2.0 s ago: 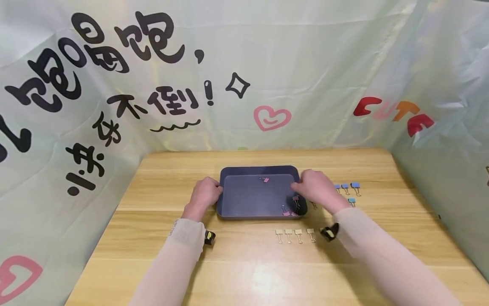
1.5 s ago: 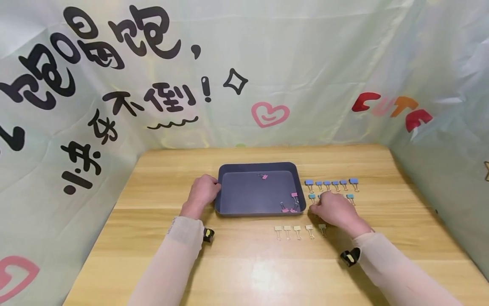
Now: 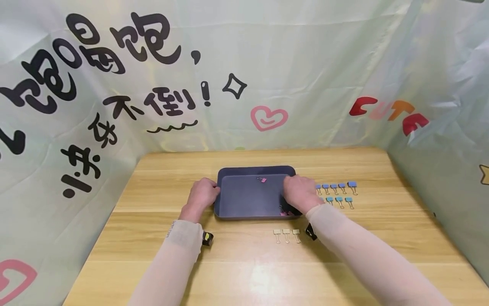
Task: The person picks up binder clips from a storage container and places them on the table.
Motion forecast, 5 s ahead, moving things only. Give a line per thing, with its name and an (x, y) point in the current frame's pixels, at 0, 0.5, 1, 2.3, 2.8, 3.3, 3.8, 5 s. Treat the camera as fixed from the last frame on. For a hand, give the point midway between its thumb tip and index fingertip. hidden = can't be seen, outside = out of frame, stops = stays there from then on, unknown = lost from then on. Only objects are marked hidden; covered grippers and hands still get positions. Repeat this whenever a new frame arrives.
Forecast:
right hand: (294, 190) (295, 193) (329, 205) (332, 198) (296, 207) (292, 208) (294, 200) (342, 217)

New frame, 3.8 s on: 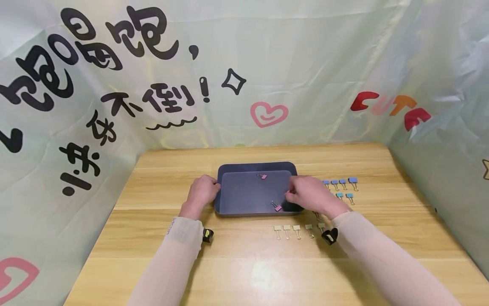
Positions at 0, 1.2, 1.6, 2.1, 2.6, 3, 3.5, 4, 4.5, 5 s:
right hand: (295, 196) (343, 213) (343, 209) (291, 203) (284, 200) (286, 203) (294, 197) (351, 206) (355, 213) (337, 197)

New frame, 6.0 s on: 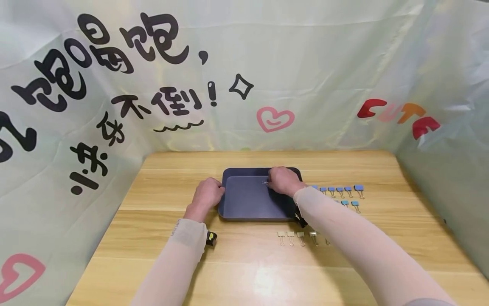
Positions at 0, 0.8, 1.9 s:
right hand: (275, 186) (284, 192) (373, 219)

